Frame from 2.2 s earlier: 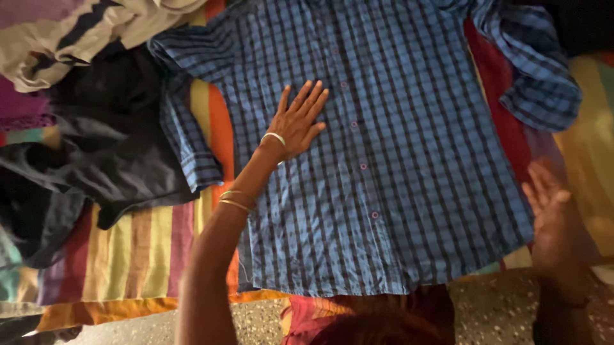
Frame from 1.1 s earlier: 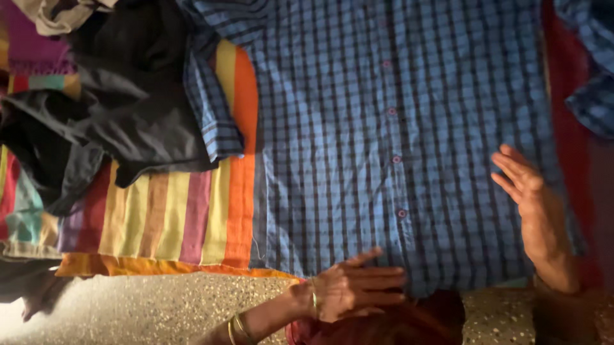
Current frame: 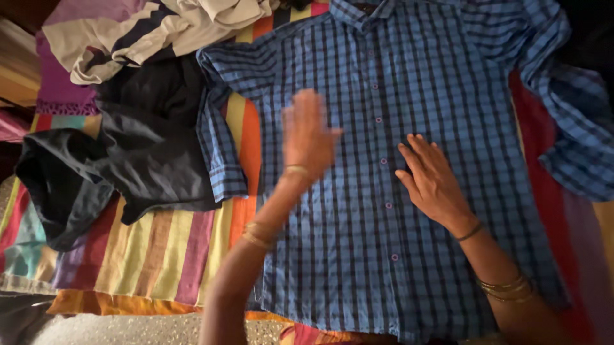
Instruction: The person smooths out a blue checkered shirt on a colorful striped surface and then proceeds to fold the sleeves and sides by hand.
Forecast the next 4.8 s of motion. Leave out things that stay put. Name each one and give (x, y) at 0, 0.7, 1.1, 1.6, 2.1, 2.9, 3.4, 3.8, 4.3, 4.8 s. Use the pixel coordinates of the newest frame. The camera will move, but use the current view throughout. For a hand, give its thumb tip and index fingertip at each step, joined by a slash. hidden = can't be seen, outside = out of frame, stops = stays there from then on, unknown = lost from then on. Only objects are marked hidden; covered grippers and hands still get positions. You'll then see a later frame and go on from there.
left hand: (337, 132)/(315, 98) (280, 101)/(262, 80) (386, 200)/(380, 155) (296, 205)/(275, 172) (357, 246)/(331, 202) (293, 266)/(266, 236) (363, 197)/(356, 155) (285, 154)/(258, 129) (349, 129)/(342, 103) (301, 94)/(276, 73)
right hand: (397, 172)/(401, 144) (401, 174)/(402, 148) (402, 172)/(404, 145) (401, 173)/(404, 145) (401, 172)/(403, 146) (403, 171)/(405, 144) (408, 170)/(412, 143) (409, 170)/(412, 142) (415, 174)/(417, 145) (414, 171)/(415, 143)

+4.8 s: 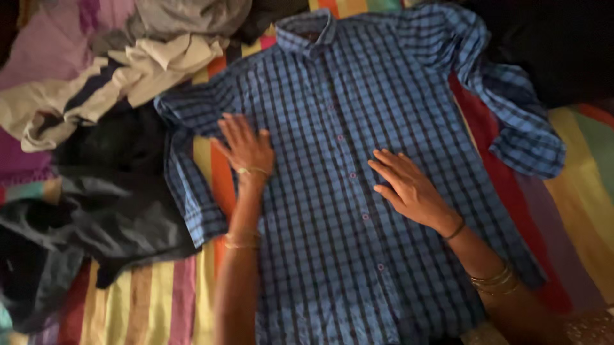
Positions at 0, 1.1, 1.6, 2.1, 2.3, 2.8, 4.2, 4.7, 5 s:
left hand: (263, 132)/(237, 117) (271, 127)/(248, 110) (271, 127)/(248, 111) (270, 126)/(246, 111) (271, 126)/(246, 111) (270, 122)/(244, 105) stops
right hand: (375, 187)/(371, 161) (276, 73)/(277, 51) (256, 104)/(246, 88) (254, 95)/(249, 77) (270, 84)/(268, 64) (246, 103)/(237, 83) (236, 80)/(236, 62) (249, 70)/(250, 45) (256, 71)/(260, 44)

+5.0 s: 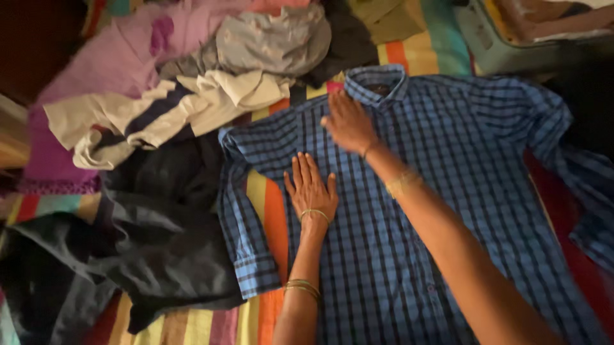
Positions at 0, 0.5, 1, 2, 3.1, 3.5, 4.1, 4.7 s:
left hand: (331, 174)/(305, 155) (332, 175)/(305, 156) (330, 174)/(305, 154) (373, 194)/(371, 175) (377, 197)/(377, 187) (376, 198)/(377, 189) (375, 196)/(375, 184) (364, 194)/(363, 177)
right hand: (323, 119)/(330, 94) (342, 124)/(353, 99) (344, 213)/(357, 179) (324, 194)/(324, 166) (326, 200)/(324, 170) (327, 201)/(324, 170) (326, 193)/(323, 166) (335, 206)/(332, 194)

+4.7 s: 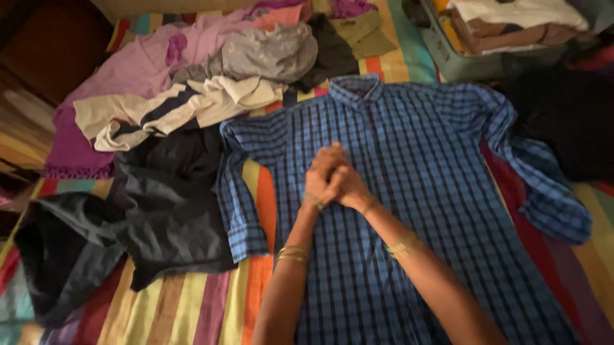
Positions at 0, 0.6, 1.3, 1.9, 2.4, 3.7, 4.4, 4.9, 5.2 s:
left hand: (344, 171)/(344, 157) (410, 193)/(393, 154) (434, 221)/(431, 183) (289, 179)/(264, 164) (377, 301)/(389, 266) (312, 299)/(294, 261) (404, 196)/(397, 170) (403, 194)/(392, 166) (405, 192)/(393, 164)
right hand: (320, 183)/(317, 174) (470, 127)/(446, 97) (527, 128)/(517, 114) (433, 178)/(439, 165) (437, 178)/(445, 162) (433, 182)/(446, 164) (445, 194)/(461, 174) (402, 182)/(402, 160) (442, 154)/(450, 135)

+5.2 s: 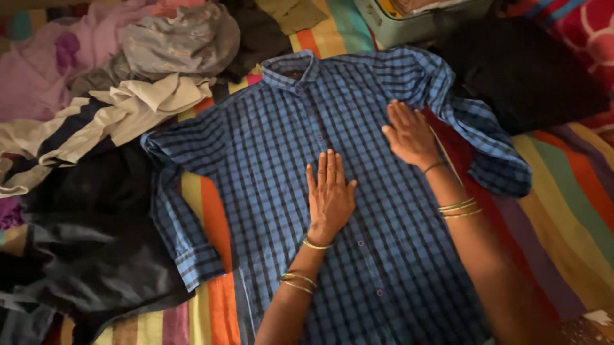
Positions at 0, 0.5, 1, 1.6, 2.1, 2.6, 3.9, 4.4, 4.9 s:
right hand: (385, 130)/(389, 109) (334, 123)/(337, 99) (319, 95)/(327, 67) (304, 113)/(303, 89) (300, 97)/(304, 74) (302, 88)/(312, 62) (267, 99)/(271, 68) (257, 102)/(260, 77) (390, 146)/(403, 123)

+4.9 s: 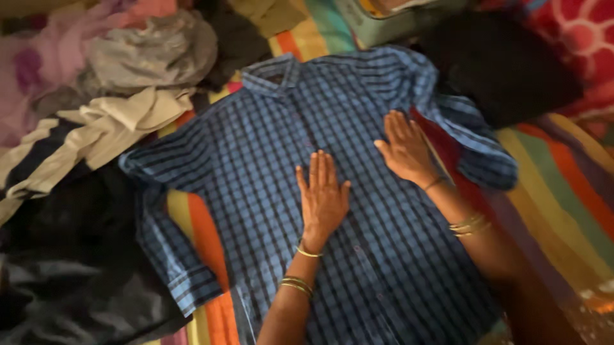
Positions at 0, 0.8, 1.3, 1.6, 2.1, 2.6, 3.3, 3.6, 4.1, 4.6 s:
blue checkered shirt: (339, 208) (339, 208) (339, 208) (339, 208) (339, 208) (330, 222) (334, 205) (310, 192) (216, 102) (193, 104)
left hand: (349, 182)/(328, 155) (351, 184)/(328, 159) outside/(496, 318) outside outside outside outside/(357, 315) (362, 282)/(346, 286) (133, 247)/(94, 230) outside
right hand: (378, 142)/(388, 118) (470, 230)/(493, 202) (484, 238)/(502, 212) (476, 246)/(489, 220) (482, 260)/(491, 245) outside (272, 262)/(240, 249) (211, 252)/(172, 224) (246, 53)/(234, 51) (289, 275)/(278, 258)

